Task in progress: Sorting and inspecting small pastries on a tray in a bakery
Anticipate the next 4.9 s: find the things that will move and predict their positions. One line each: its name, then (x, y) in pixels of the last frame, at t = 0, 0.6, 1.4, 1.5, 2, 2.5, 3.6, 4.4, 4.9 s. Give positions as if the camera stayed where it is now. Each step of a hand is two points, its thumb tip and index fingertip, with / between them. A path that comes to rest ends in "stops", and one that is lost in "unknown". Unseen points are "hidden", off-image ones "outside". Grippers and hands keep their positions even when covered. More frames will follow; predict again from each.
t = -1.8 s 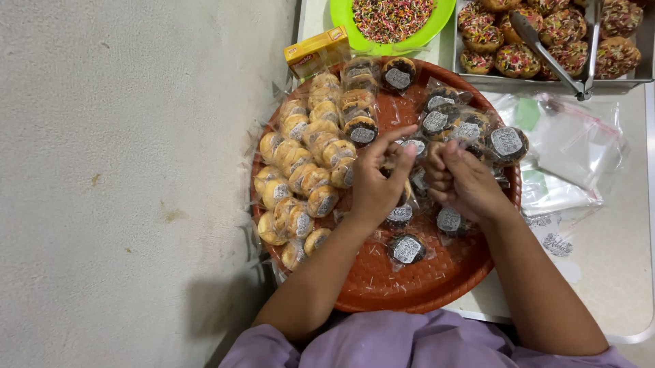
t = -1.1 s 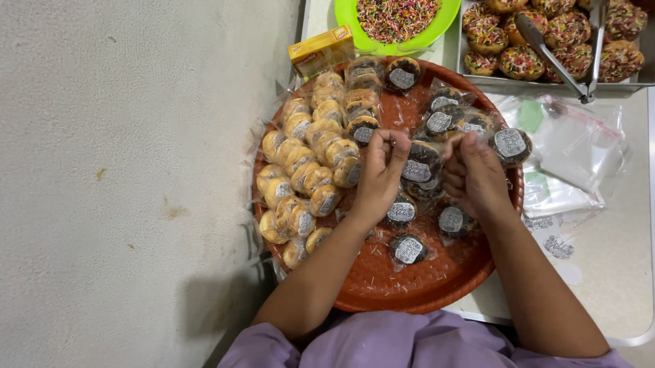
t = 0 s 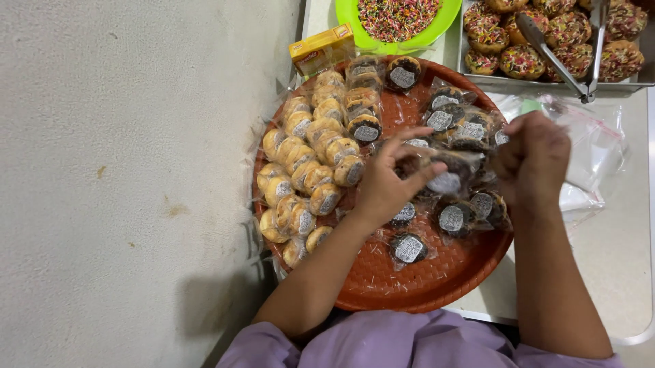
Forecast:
wrapped chocolate donut with label: (447, 176) (461, 162) stops
left hand: (440, 163)/(428, 131) (474, 200)/(470, 174) (466, 193)/(467, 180) (468, 187)/(473, 182) (463, 197)/(467, 188) (458, 184)/(465, 181) (455, 174)/(453, 163) (407, 143)/(411, 138) (402, 143)/(403, 133)
right hand: (535, 112)/(512, 136) (562, 106)/(537, 141) (528, 123)/(502, 155) (523, 126)/(495, 158) (519, 121)/(501, 155) (529, 124)/(503, 153) (469, 128)/(463, 169) (474, 102)/(460, 130) (440, 60)/(433, 54)

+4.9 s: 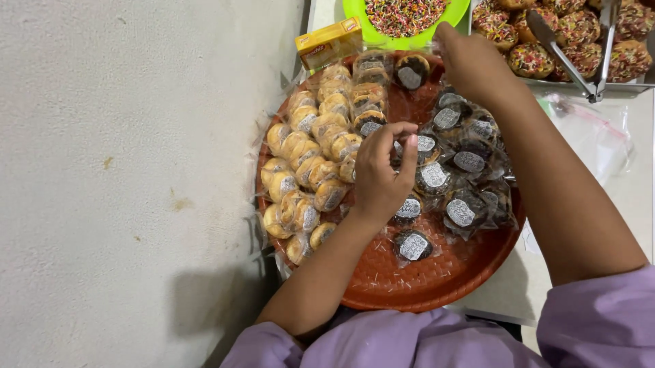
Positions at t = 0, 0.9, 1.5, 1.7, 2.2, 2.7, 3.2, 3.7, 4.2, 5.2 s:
wrapped chocolate ring donut with label: (411, 73) (452, 162) (448, 158) (444, 158) (444, 160) (441, 174) (442, 177) (437, 178) (436, 174) (433, 174)
left hand: (413, 140)/(414, 130) (444, 156)/(439, 131) (440, 153)/(434, 130) (433, 144)/(433, 136) (427, 136)/(427, 141) (435, 147)/(435, 146) (444, 158)/(447, 135) (438, 155)/(436, 145) (435, 154)/(426, 147) (437, 154)/(435, 147)
right hand: (449, 56)/(443, 50) (485, 120)/(484, 127) (480, 135)/(463, 128) (479, 136)/(470, 133) (480, 139)/(469, 138) (512, 128)/(500, 148) (500, 128)/(478, 128) (448, 157)/(444, 149) (438, 161)/(439, 144) (452, 144)/(458, 145)

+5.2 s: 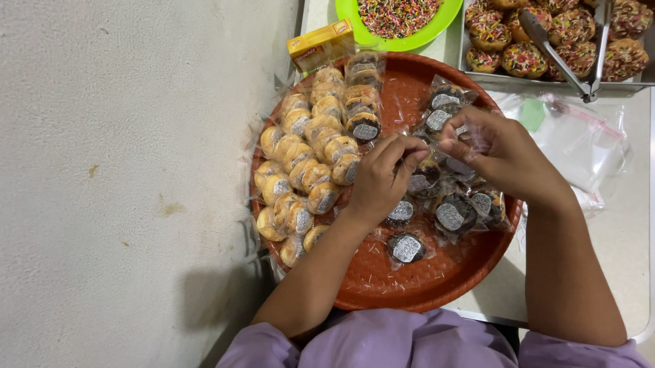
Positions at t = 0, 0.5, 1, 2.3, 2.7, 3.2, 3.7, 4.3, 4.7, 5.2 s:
left hand: (426, 157)/(424, 149) (427, 157)/(421, 150) (425, 157)/(419, 148) (425, 159)/(418, 146) (426, 158)/(423, 146) (428, 159)/(426, 146) (423, 154)/(423, 144) (411, 148)/(413, 142) (406, 147)/(408, 141) (403, 146)/(406, 138)
right hand: (440, 147)/(447, 147) (430, 164)/(432, 153) (434, 162)/(434, 158) (430, 164)/(432, 156) (432, 163)/(432, 158) (435, 154)/(440, 156) (428, 150)/(429, 148) (479, 98)/(483, 109) (530, 76)/(525, 91) (499, 103)/(491, 112)

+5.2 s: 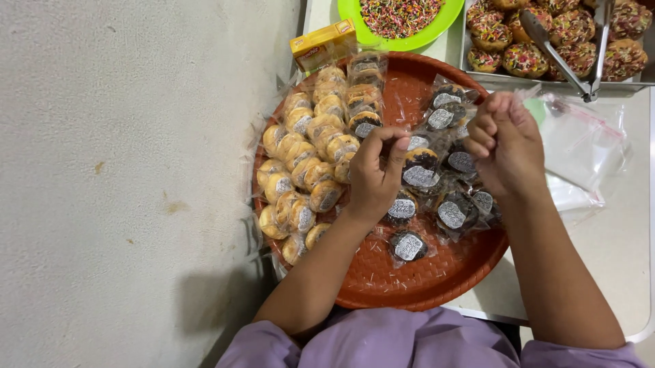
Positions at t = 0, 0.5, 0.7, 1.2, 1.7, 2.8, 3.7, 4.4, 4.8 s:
wrapped chocolate ring donut with label: (421, 170) (420, 168) (421, 166) (419, 168) (434, 158) (430, 149) (424, 134) (426, 134) (423, 140)
left hand: (405, 143)/(407, 136) (398, 135)/(404, 133) (399, 134)/(404, 132) (398, 135)/(402, 133) (417, 142)/(415, 145) (411, 136)/(411, 143) (408, 136)/(405, 150) (405, 139)/(403, 157) (420, 147)/(388, 118)
right hand: (499, 102)/(491, 111) (445, 141)/(446, 142) (442, 142)/(449, 144) (439, 146)/(441, 148) (463, 131)/(462, 132) (459, 127)/(454, 133) (461, 130)/(455, 148) (461, 134)/(458, 158) (446, 143)/(451, 160)

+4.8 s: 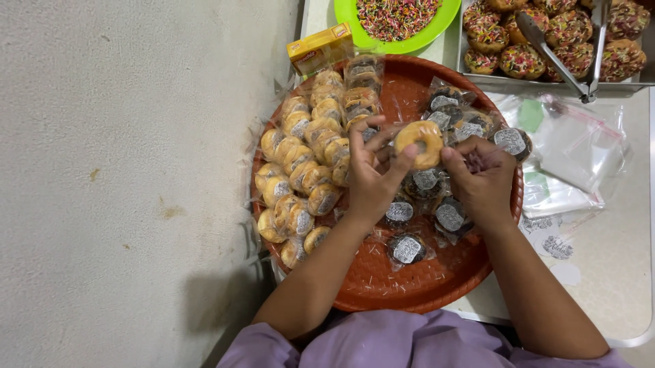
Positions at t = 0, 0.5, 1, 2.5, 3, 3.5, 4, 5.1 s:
wrapped chocolate ring donut with label: (420, 144) (424, 150) (440, 156) (413, 187) (411, 189) (410, 185) (406, 191) hidden
left hand: (415, 152)/(384, 122) (420, 163)/(404, 116) (396, 166)/(422, 128) (444, 174)/(446, 174) (441, 186)/(440, 186) (438, 178)/(436, 178) (434, 177)/(431, 169) (425, 213)/(422, 203)
right hand: (443, 146)/(448, 163) (452, 147)/(456, 159) (460, 142)/(449, 127) (478, 128)/(444, 144) (449, 142)/(430, 163) (434, 147)/(412, 168) (468, 132)/(458, 173) (440, 168)/(429, 184)

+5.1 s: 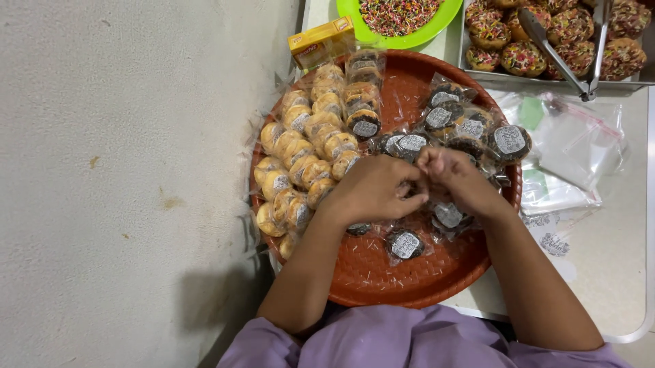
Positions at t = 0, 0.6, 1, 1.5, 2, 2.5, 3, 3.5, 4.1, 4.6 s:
wrapped chocolate ring donut with label: hidden hidden (395, 176) (406, 179) (403, 188) (405, 174) (405, 168) (416, 158) (473, 129) (455, 161)
left hand: (422, 201)/(420, 192) (413, 177)/(421, 165) (418, 160)/(422, 141) (439, 168)/(424, 172) (419, 138)/(421, 155) (394, 129)/(405, 138) (398, 125)/(394, 138) (431, 153)/(422, 133) (388, 128)/(392, 118) (435, 175)/(437, 151)
right hand: (438, 158)/(427, 175) (423, 171)/(414, 168) (429, 156)/(418, 164) (440, 139)/(432, 154) (451, 133)/(447, 139) (466, 124)/(464, 154) (422, 161)/(418, 150) (436, 145)/(435, 140) (518, 111)/(517, 128) (474, 93)/(469, 96)

